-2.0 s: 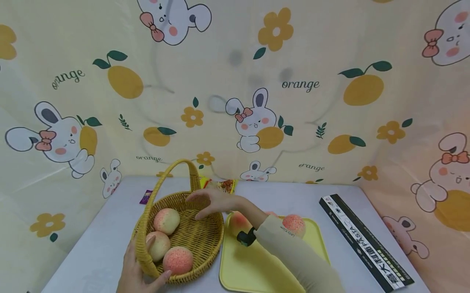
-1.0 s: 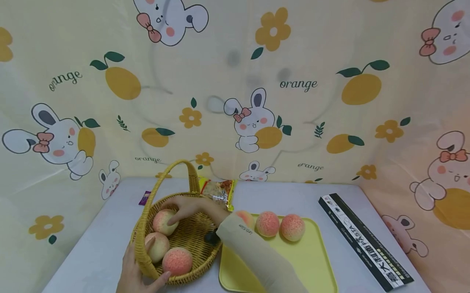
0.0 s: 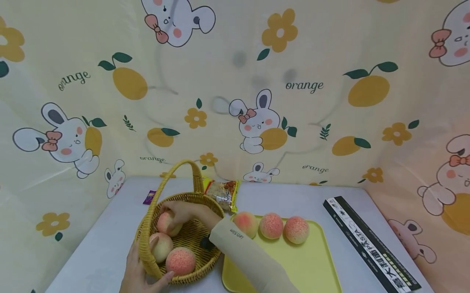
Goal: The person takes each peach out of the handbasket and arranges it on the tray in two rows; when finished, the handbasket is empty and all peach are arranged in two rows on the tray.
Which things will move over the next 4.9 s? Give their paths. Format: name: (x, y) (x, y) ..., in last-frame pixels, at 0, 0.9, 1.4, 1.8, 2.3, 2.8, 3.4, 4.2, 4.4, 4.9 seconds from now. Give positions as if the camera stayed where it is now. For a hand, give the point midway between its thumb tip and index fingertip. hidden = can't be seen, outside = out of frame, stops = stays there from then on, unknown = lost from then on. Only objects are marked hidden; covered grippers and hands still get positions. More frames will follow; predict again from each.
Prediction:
pink and yellow peach: (170, 223) (174, 223) (174, 224) (173, 220) (175, 211) (184, 213) (202, 222) (238, 250) (243, 258) (244, 264)
right hand: (168, 223) (173, 223) (174, 223) (173, 218) (176, 208) (185, 210) (202, 218) (239, 248) (244, 255) (245, 262)

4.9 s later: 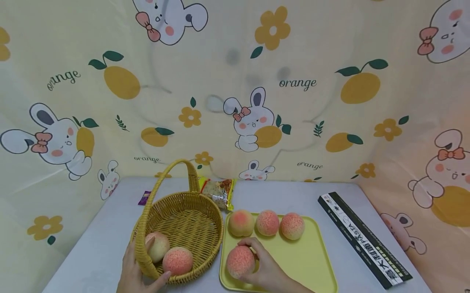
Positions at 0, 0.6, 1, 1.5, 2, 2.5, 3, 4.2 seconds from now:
right hand: (242, 260) (241, 264) (241, 265) (241, 258) (221, 239) (183, 221) (163, 224) (148, 242)

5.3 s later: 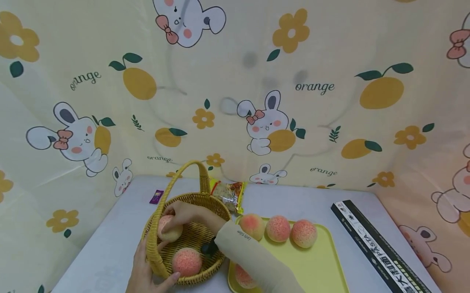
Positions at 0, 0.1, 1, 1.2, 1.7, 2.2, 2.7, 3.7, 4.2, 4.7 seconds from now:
pale pink and cream peach: (170, 229) (171, 226) (179, 212) (183, 213) (199, 212) (229, 219) (260, 229) (282, 261) (281, 268) (281, 269)
right hand: (167, 225) (168, 222) (180, 208) (183, 208) (200, 207) (229, 213) (261, 223) (282, 255) (281, 262) (281, 262)

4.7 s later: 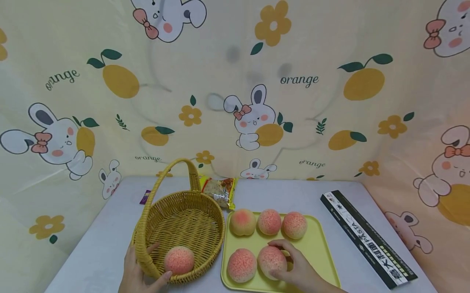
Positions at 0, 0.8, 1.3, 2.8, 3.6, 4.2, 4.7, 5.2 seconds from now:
right hand: (272, 255) (272, 254) (270, 247) (183, 260) (178, 270) (181, 269) (182, 267) (183, 258)

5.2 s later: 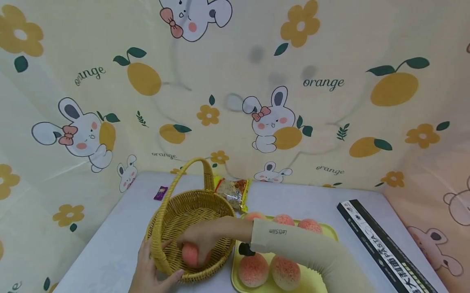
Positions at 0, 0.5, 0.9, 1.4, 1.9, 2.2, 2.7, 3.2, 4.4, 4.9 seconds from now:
rosy pink peach: (195, 254) (201, 244) (211, 231) (231, 230) (259, 231) (277, 234) (303, 244) (321, 256) (322, 276) (317, 272)
right hand: (195, 257) (201, 243) (212, 228) (232, 225) (261, 226) (278, 228) (303, 236) (319, 248) (319, 266) (319, 265)

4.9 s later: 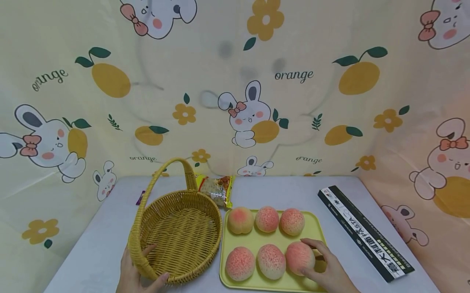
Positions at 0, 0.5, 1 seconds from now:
right hand: (302, 252) (303, 253) (303, 237)

